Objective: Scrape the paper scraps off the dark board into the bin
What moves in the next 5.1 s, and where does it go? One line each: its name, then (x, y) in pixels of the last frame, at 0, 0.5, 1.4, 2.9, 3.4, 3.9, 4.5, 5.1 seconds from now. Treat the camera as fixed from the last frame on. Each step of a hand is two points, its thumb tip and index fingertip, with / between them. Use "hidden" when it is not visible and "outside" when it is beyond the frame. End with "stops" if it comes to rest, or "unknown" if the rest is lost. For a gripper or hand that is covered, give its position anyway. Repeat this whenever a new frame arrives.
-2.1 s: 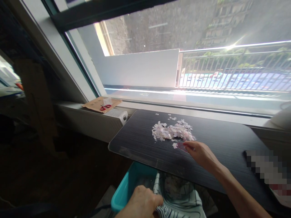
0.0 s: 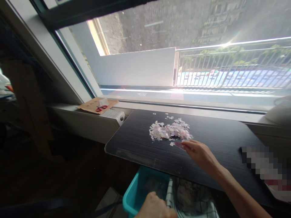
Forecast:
clear pink plastic scraper: (179, 145) (177, 149) (175, 157) (186, 144) (185, 149) (177, 157) (172, 159) (183, 149)
teal plastic bin: (148, 191) (148, 190) (139, 187) hidden (154, 190) (155, 191) stops
bin with striped liner: (192, 199) (191, 197) (182, 195) hidden (200, 201) (201, 201) stops
white paper scrap: (172, 144) (169, 154) hidden hidden hidden hidden hidden hidden
white paper scrap: hidden (171, 147) (171, 163) hidden hidden hidden hidden hidden
pale pink paper scrap: hidden hidden hidden (182, 144) (176, 151) (169, 158) (165, 163) hidden
left hand: outside outside outside/(160, 215) unknown
right hand: (185, 146)/(180, 146) (181, 149)/(177, 150) (181, 155)/(178, 159) (193, 145)/(188, 141) (192, 150)/(187, 145) (184, 155)/(179, 151) (178, 158)/(174, 155) (188, 151)/(185, 147)

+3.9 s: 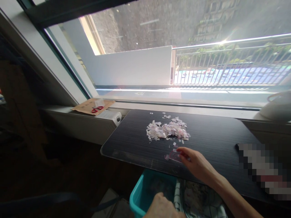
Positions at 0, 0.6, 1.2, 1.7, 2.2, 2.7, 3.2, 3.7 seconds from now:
clear pink plastic scraper: (174, 156) (170, 158) (180, 148) (178, 151) (170, 164) (176, 151) (175, 152) (167, 169)
pale pink paper scrap: (167, 157) (163, 163) hidden hidden hidden hidden hidden hidden
white paper scrap: (175, 150) (175, 150) (175, 150) (172, 156) (166, 167) hidden hidden hidden
right hand: (182, 155)/(176, 151) (176, 158)/(172, 155) (186, 150)/(183, 146) (185, 150)/(181, 147) (177, 160)/(173, 156) (181, 154)/(178, 150) (180, 154)/(176, 150) (173, 168)/(167, 164)

